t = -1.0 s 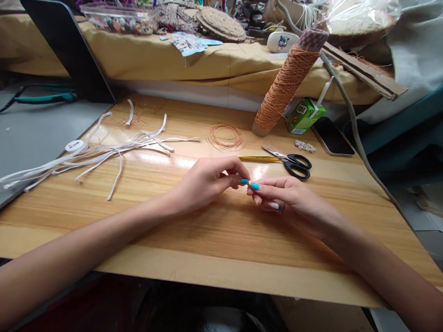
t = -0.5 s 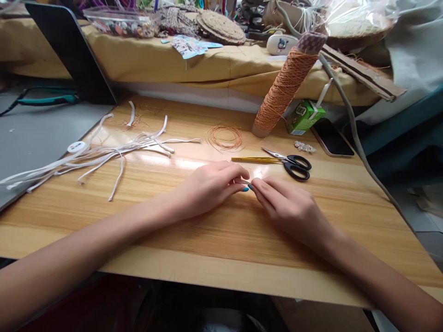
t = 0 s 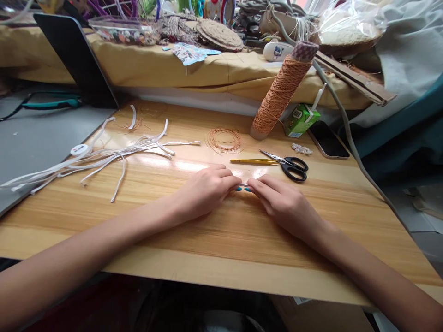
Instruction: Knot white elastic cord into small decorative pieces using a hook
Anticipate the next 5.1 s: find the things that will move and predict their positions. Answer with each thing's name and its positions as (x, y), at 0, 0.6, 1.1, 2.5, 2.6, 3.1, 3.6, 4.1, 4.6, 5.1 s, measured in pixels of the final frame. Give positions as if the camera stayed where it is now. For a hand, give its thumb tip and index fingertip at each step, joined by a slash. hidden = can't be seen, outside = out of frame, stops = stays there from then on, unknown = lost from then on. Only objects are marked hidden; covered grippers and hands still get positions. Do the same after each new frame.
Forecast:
short white cord bundle: (244, 185) (243, 188) (245, 190) (247, 174) (245, 172) (245, 173) (244, 174) (245, 175) (246, 178) (243, 181)
thin copper wire strand: hidden hidden hidden hidden (226, 125) (239, 53) (208, 181) (174, 237) (174, 237) (177, 242)
thin copper wire strand: hidden hidden hidden hidden hidden (240, 118) (230, 165) (225, 153) (224, 141) (229, 152)
right hand: (252, 191)/(244, 187) (248, 194)/(241, 191) (249, 190)/(242, 198) (254, 179)/(245, 181) (255, 180)/(245, 181) (253, 179)/(245, 181) (253, 180)/(243, 180) (254, 180)/(243, 183) (254, 183)/(245, 185) (252, 187)/(243, 189)

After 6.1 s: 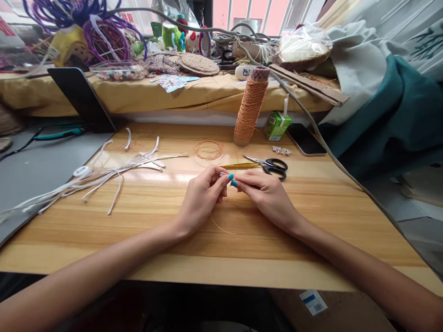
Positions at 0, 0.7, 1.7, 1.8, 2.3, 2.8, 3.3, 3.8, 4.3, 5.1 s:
short white cord bundle: (228, 179) (230, 181) (229, 191) (229, 191) (231, 193) (234, 181) (233, 190) (234, 190) (232, 188) (231, 187)
thin copper wire strand: (214, 219) (217, 225) (234, 175) (234, 175) (236, 176) (240, 181) (241, 178) (241, 175) hidden hidden
left hand: (231, 175)/(229, 180) (233, 180)/(232, 186) (229, 181)/(226, 184) (234, 188)/(233, 192) (225, 183)/(225, 186) (232, 194)/(237, 197) (230, 193)/(229, 198) (236, 194)/(235, 203) (225, 195)/(227, 203) (228, 189)/(236, 186)
right hand: (235, 182)/(226, 187) (234, 176)/(237, 195) (233, 183)/(240, 197) (235, 179)/(240, 194) (234, 182)/(247, 197) (239, 173)/(249, 190) (237, 185)/(240, 195) (238, 180)/(248, 197) (238, 189)/(243, 198) (238, 180)/(243, 196)

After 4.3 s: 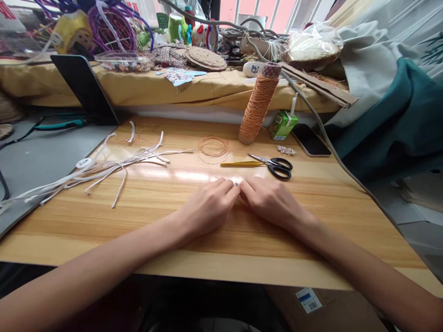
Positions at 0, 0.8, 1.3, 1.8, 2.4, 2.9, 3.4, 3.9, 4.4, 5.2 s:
short white cord bundle: (237, 185) (237, 185) (237, 186) (239, 175) (260, 197) (239, 184) (245, 157) (256, 203) (249, 176) (236, 181)
thin copper wire strand: hidden hidden (245, 173) (243, 178) (244, 189) (236, 191) (231, 175) (243, 187) (239, 186) (234, 179)
left hand: (230, 192)/(232, 200) (234, 187)/(242, 183) (230, 185)/(240, 189) (228, 179)/(232, 190) (230, 188)/(240, 194) (221, 186)/(226, 192) (228, 169)/(228, 181) (231, 192)/(232, 195) (229, 179)/(232, 189) (229, 185)/(232, 184)
right hand: (244, 187)/(247, 197) (245, 178)/(250, 194) (241, 179)/(243, 193) (245, 182)/(242, 197) (244, 172)/(246, 183) (243, 196)/(234, 201) (240, 182)/(235, 189) (244, 179)/(246, 189) (245, 199)/(234, 200) (238, 209)/(228, 200)

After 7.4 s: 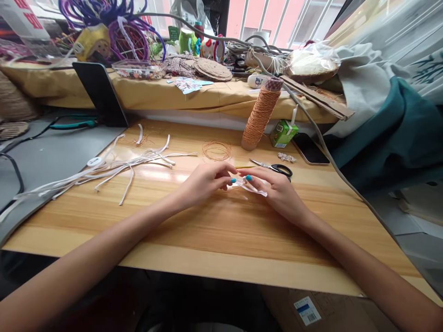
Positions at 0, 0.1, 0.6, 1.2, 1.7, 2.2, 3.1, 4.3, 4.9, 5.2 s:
short white cord bundle: (247, 187) (248, 192) (238, 180) (238, 166) (242, 175) (243, 175) (249, 191) (246, 202) stops
thin copper wire strand: (239, 178) (238, 181) (238, 172) (238, 169) (240, 190) (242, 191) (239, 183) (236, 185) stops
left hand: (231, 179)/(236, 177) (233, 180)/(234, 181) (231, 169)/(231, 168) (225, 164)/(226, 162) (234, 172)/(235, 169) (236, 176)/(239, 172) (236, 179)/(239, 176) stops
right hand: (247, 179)/(236, 173) (245, 183)/(233, 177) (247, 181)/(244, 178) (254, 171)/(255, 161) (248, 179)/(247, 170) (250, 179)/(244, 174) (242, 182)/(234, 185) (237, 188)/(232, 193) (237, 189)/(234, 193) (236, 191)/(235, 196)

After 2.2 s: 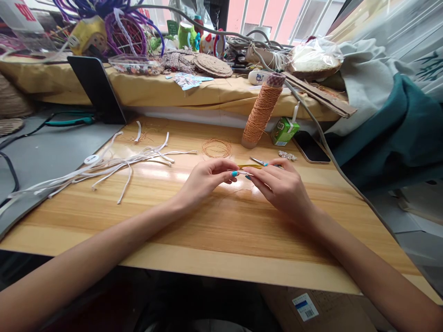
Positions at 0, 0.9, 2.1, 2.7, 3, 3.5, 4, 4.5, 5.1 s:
short white cord bundle: (244, 173) (250, 189) (247, 200) (247, 199) (245, 200) (245, 199) (245, 198) (248, 198) (263, 177)
thin copper wire strand: (242, 189) (240, 181) (237, 183) (238, 183) (235, 186) (235, 186) (234, 188) (244, 176) (242, 189)
right hand: (251, 177)/(245, 172) (243, 180)/(235, 184) (238, 186)/(232, 192) (238, 187)/(234, 191) (237, 189)/(235, 194) (236, 188)/(238, 195) (236, 188)/(239, 195) (237, 188)/(232, 192) (253, 175)/(253, 180)

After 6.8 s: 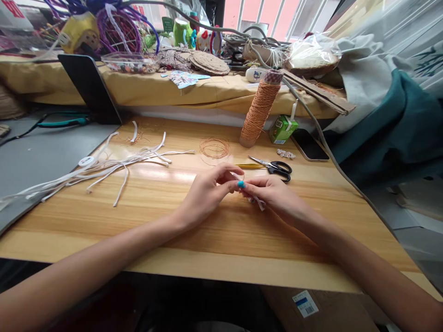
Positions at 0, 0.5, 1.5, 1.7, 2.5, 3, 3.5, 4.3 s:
short white cord bundle: (252, 194) (251, 195) (240, 186) (236, 189) (237, 192) (241, 181) (239, 183) (235, 187)
thin copper wire strand: (243, 176) (241, 183) (246, 181) (245, 181) (240, 179) (250, 168) hidden hidden
left hand: (242, 182)/(243, 176) (241, 179)/(242, 183) (232, 182)/(232, 187) (235, 183)/(229, 187) (234, 183)/(233, 187) (241, 191)/(247, 195) (233, 186)/(231, 193) (228, 181)/(225, 189)
right hand: (238, 184)/(241, 197) (239, 179)/(240, 195) (245, 179)/(247, 197) (242, 184)/(248, 202) (240, 184)/(249, 201) (247, 172)/(248, 191) (241, 185)/(239, 194) (239, 185)/(241, 196)

